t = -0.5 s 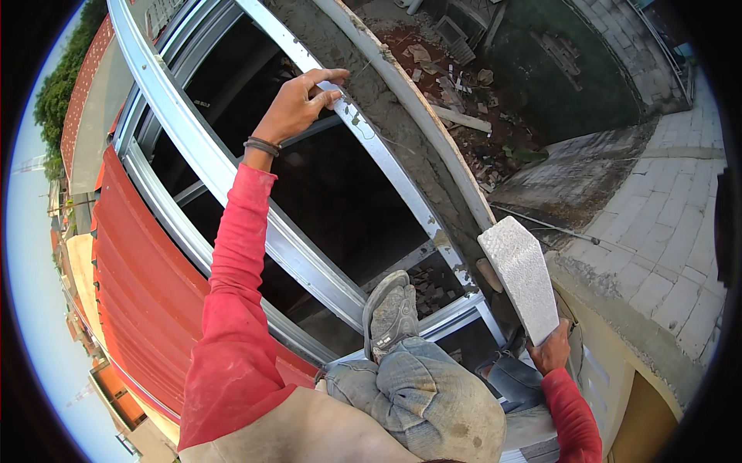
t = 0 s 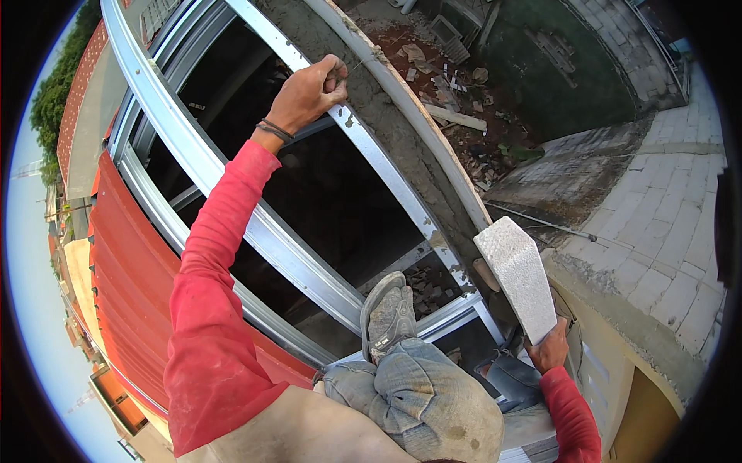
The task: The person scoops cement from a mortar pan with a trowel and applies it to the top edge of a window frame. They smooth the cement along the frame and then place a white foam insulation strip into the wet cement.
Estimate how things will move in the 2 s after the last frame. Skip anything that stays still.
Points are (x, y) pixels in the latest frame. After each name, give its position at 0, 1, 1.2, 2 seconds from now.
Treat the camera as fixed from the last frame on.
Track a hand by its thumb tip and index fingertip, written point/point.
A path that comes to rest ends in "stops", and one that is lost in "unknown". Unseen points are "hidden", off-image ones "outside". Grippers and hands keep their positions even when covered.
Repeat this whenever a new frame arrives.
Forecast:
thin metal tie wire: (351, 73) (324, 80) (318, 93) (338, 85)
left hand: (344, 90)/(339, 79) (276, 65)/(288, 68) (257, 81)/(274, 84) (343, 137)/(328, 120)

